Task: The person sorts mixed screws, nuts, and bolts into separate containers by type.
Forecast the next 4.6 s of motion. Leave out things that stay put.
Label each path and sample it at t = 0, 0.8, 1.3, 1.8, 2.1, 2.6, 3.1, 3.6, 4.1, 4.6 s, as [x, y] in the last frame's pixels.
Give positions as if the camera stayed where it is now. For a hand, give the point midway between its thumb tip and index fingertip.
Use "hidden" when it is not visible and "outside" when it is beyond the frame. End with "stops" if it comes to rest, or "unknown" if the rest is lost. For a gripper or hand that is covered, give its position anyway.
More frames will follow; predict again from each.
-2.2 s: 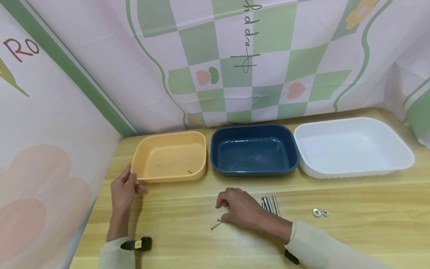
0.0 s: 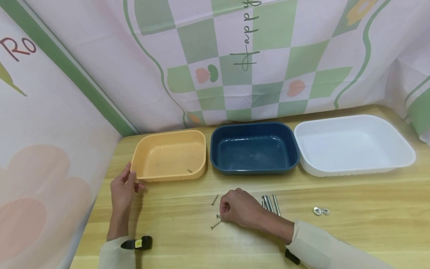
small dark-headed screw: [219, 217] [217, 210] [214, 204] [213, 194] [212, 194] [211, 194] [211, 187] [210, 184] [208, 182] [207, 179]
right hand: [233, 217] [230, 211] [226, 205] [226, 196] [225, 195] [223, 194] [223, 189] [221, 186] [219, 184] [219, 182]

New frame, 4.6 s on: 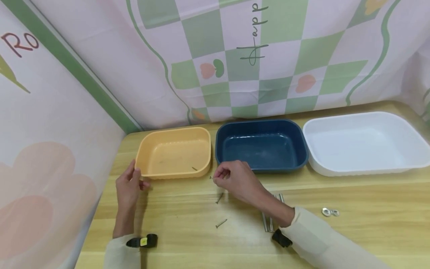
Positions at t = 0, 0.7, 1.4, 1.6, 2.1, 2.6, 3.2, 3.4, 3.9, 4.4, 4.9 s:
small dark-headed screw: [212, 178] [211, 173] [205, 167] [202, 166] [200, 163] [198, 161] [195, 158] [194, 158] [192, 158] [191, 156] [185, 156]
right hand: [224, 180] [222, 175] [216, 169] [214, 168] [213, 165] [211, 164] [208, 161] [207, 161] [206, 161] [205, 159] [199, 158]

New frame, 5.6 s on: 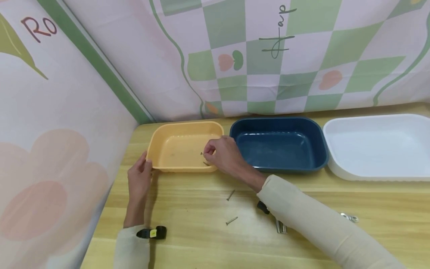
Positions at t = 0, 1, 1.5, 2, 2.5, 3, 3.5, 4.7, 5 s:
small dark-headed screw: [203, 154] [191, 162] [184, 167] stops
right hand: [214, 155] [214, 154] [211, 153] [214, 160] [220, 168] [223, 176] [226, 184] [233, 206] [236, 207]

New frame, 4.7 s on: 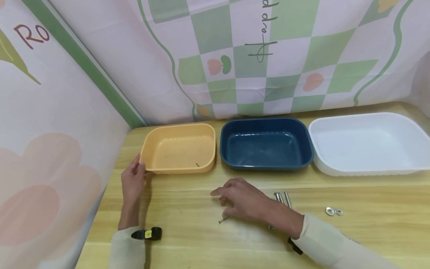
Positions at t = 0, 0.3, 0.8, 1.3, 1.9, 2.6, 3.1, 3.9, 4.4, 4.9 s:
long silver screw: [222, 220] [222, 220] [222, 220] [222, 220] [223, 219] [221, 215] [220, 212] [219, 211] [217, 205] [213, 199]
right hand: [225, 204] [227, 206] [230, 214] [233, 214] [233, 213] [234, 212] [234, 210] [234, 209] [231, 205] [226, 199]

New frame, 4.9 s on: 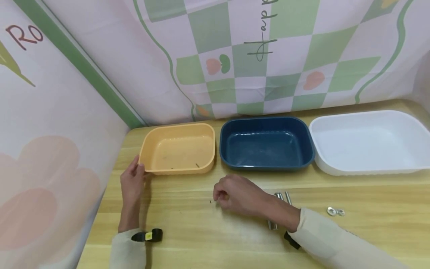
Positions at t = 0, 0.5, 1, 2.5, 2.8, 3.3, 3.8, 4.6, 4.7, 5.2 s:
long silver screw: [214, 201] [210, 197] [207, 193] [201, 167] [202, 164] [196, 162] [195, 162] hidden hidden hidden
right hand: [227, 201] [225, 195] [221, 192] [215, 167] [215, 164] [209, 163] [208, 162] [206, 160] [205, 160] [203, 162]

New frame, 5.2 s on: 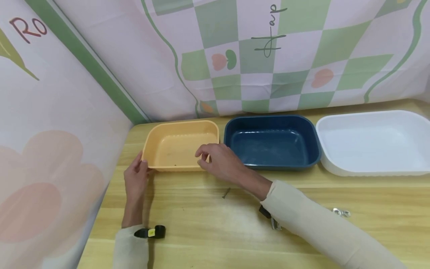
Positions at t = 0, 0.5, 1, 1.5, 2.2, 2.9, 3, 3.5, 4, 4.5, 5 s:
right hand: [206, 159] [208, 166] [213, 170] [216, 173] [221, 178] [226, 184] [226, 185] [230, 189] [231, 191] [234, 193] [236, 193]

